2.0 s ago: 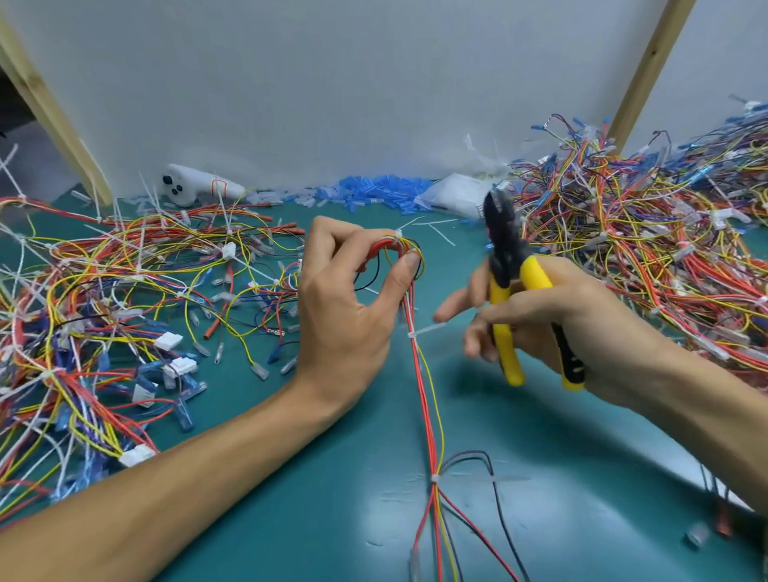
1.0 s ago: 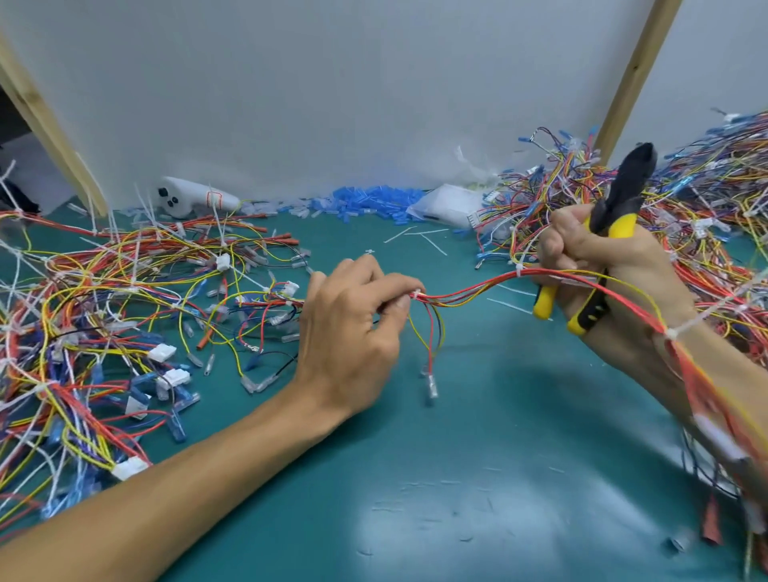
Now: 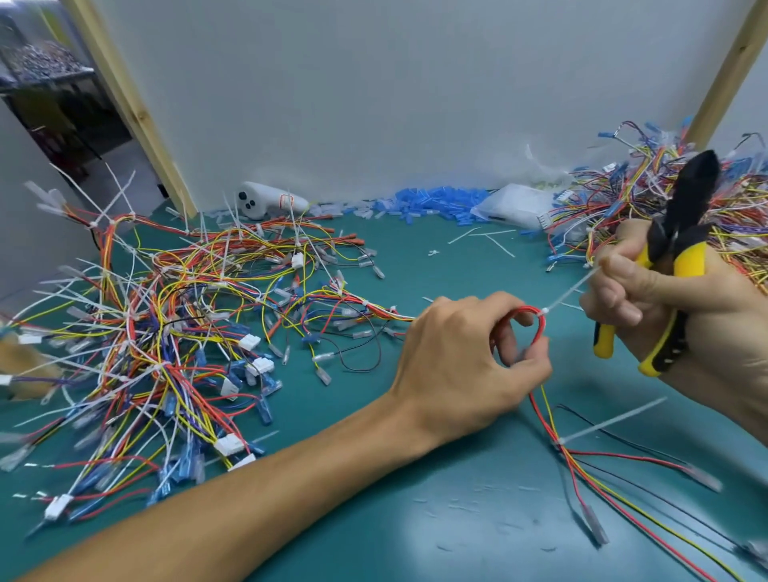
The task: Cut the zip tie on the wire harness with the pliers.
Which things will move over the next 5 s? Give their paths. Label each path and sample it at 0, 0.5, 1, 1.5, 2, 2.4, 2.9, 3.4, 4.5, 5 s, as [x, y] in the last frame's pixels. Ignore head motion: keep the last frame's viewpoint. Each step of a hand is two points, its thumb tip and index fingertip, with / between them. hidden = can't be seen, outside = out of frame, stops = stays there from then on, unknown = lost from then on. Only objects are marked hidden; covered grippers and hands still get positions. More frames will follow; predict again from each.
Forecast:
yellow and black cutting pliers: [670, 252] [668, 249] [594, 299] [602, 283] [551, 294] [553, 294] [560, 295] [553, 301] [549, 314] [554, 315]
red and yellow wire harness: [538, 322] [514, 301] [482, 283] [475, 277] [468, 273] [460, 265] [480, 287] [480, 293] [478, 303] [481, 305]
left hand: [537, 339]/[528, 322] [513, 317]/[514, 324] [495, 292]/[493, 298] [486, 286]/[482, 292] [487, 284]/[483, 292] [477, 276]/[471, 284] [499, 290]/[493, 295] [509, 288]/[491, 318] [496, 298]/[500, 315] [502, 300]/[501, 314]
right hand: [611, 265]/[620, 258] [593, 256]/[606, 261] [533, 315]/[567, 296] [519, 326]/[575, 273] [525, 305]/[535, 303] [534, 317]/[534, 298] [537, 319]/[536, 294] [552, 313]/[572, 325] [548, 347]/[565, 327] [579, 352]/[581, 331]

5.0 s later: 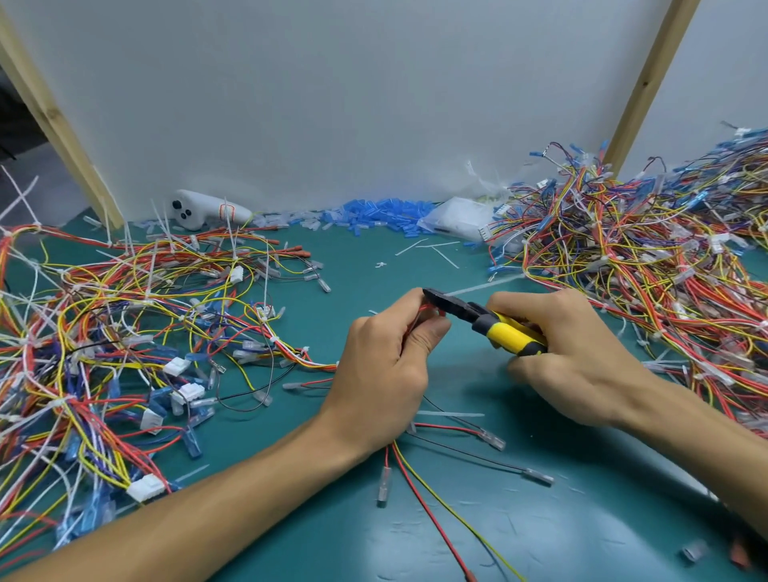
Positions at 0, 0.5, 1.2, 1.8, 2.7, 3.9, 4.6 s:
left hand: [441, 314]/[442, 328] [440, 311]/[442, 329] [443, 309]/[431, 333] [442, 308]/[441, 329] [447, 318]/[439, 333] [441, 312]/[436, 341] [441, 322]/[434, 357]
right hand: [516, 362]/[516, 341] [514, 357]/[500, 337] [519, 355]/[494, 333] [520, 355]/[506, 336] [511, 367]/[490, 334] [517, 363]/[484, 336] [527, 364]/[469, 324]

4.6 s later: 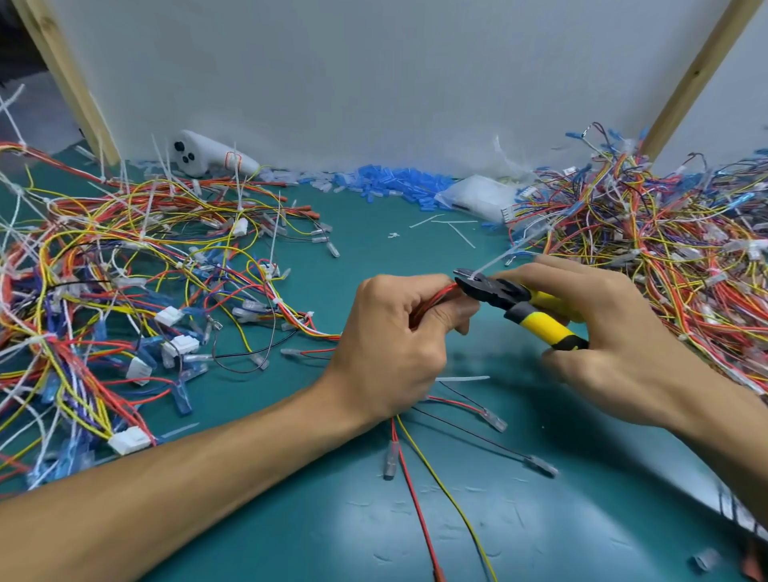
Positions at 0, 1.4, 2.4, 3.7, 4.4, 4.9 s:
yellow and black cutting pliers: [527, 314] [534, 301] [535, 292] [528, 315] [529, 304] [530, 289]
red and yellow wire harness: [434, 302] [434, 287] [371, 242] [379, 238] [444, 286] [432, 294]
left hand: [465, 298]/[453, 334] [463, 282]/[455, 321] [352, 217]/[369, 245] [364, 229]/[357, 218] [473, 279]/[451, 287] [465, 264]/[471, 281]
right hand: [549, 352]/[492, 304] [540, 342]/[552, 323] [559, 338]/[525, 275] [556, 364]/[541, 339] [562, 353]/[554, 324] [555, 349]/[536, 317]

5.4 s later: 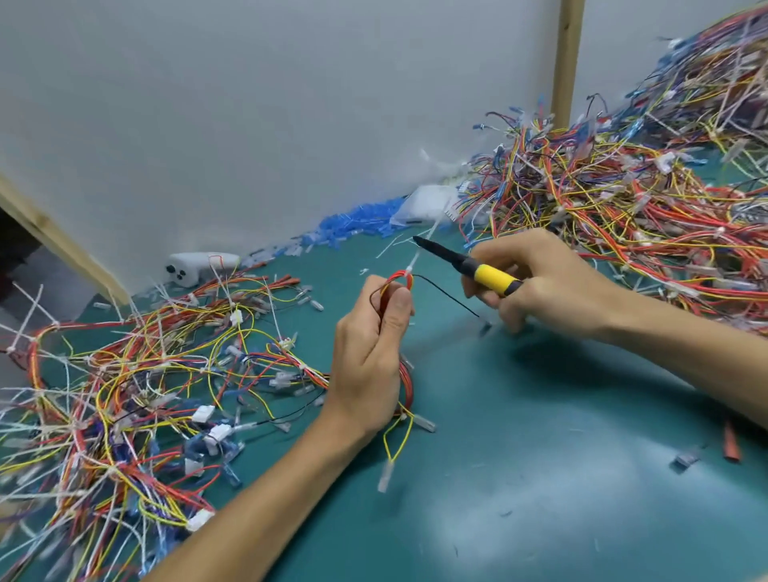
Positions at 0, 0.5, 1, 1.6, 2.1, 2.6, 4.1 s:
yellow and black cutting pliers: [476, 270] [471, 298] [477, 307] [477, 307] [476, 308] [472, 307] [480, 307]
left hand: [401, 282]/[402, 315] [411, 293]/[407, 320] [414, 299]/[425, 306] [413, 299]/[415, 322] [416, 298]/[417, 321] [413, 296]/[406, 328] [407, 296]/[402, 328]
right hand: [511, 323]/[479, 302] [498, 327]/[456, 311] [502, 316]/[493, 308] [498, 318]/[484, 314] [490, 314]/[459, 321] [485, 320]/[492, 316] [496, 321]/[491, 316]

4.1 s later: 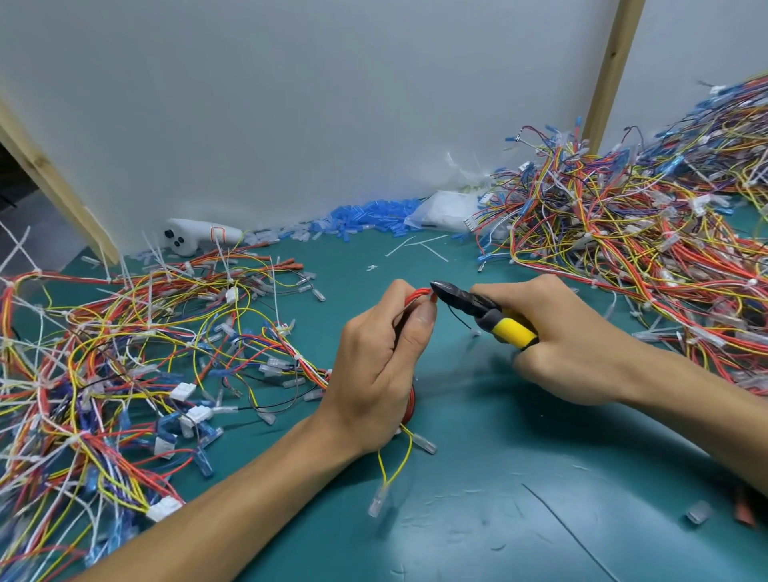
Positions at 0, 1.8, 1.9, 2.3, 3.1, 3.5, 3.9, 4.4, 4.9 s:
yellow and black cutting pliers: [497, 323] hidden [559, 260] [531, 276] [512, 322] [550, 244] [545, 247] [515, 271] [532, 267]
red and yellow wire harness: [404, 336] [440, 286] [424, 293] [464, 397] [607, 420] [591, 408] [586, 409] [570, 422] [556, 432]
left hand: [423, 299]/[412, 332] [350, 277]/[349, 266] [352, 295]/[340, 267] [425, 378]/[485, 346] [411, 288]/[417, 274] [395, 285]/[377, 263] [365, 286]/[376, 279] [388, 347]/[372, 279] [466, 337]/[479, 328]

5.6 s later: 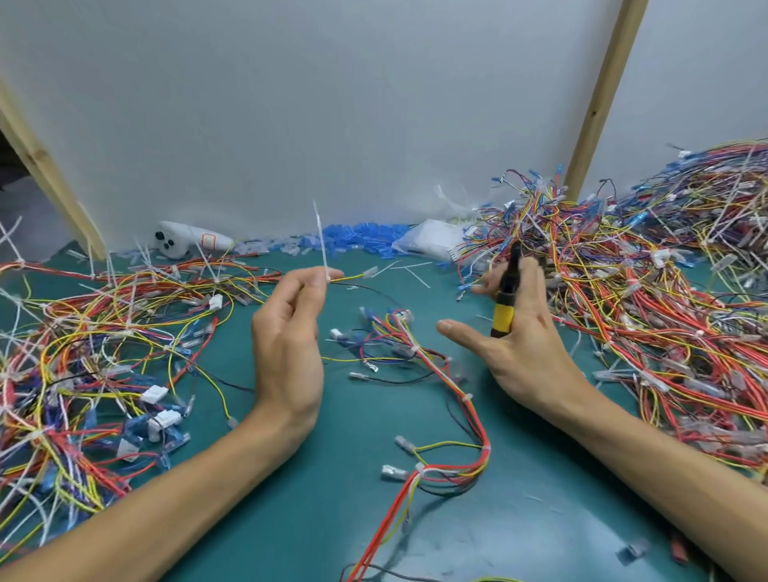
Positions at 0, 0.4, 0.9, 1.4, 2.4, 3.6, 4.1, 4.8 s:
yellow and black cutting pliers: [505, 306] [480, 315] [495, 305] [497, 303] [465, 286] [475, 299] [471, 292] [440, 342]
red and yellow wire harness: [484, 444] [468, 444] [472, 448] [466, 456] stops
left hand: [317, 277]/[338, 279] [384, 320]/[377, 333] [414, 351]/[414, 347] [404, 339]/[401, 376] [375, 312]/[392, 332] [375, 312]/[389, 334] [358, 302]/[364, 328] [382, 321]/[386, 356]
right hand: [440, 322]/[485, 283] [425, 329]/[454, 316] [443, 339]/[462, 321] [452, 324]/[461, 317] [427, 347]/[464, 299] [483, 323]/[440, 321] [464, 343]/[463, 331] [464, 405]/[434, 347]

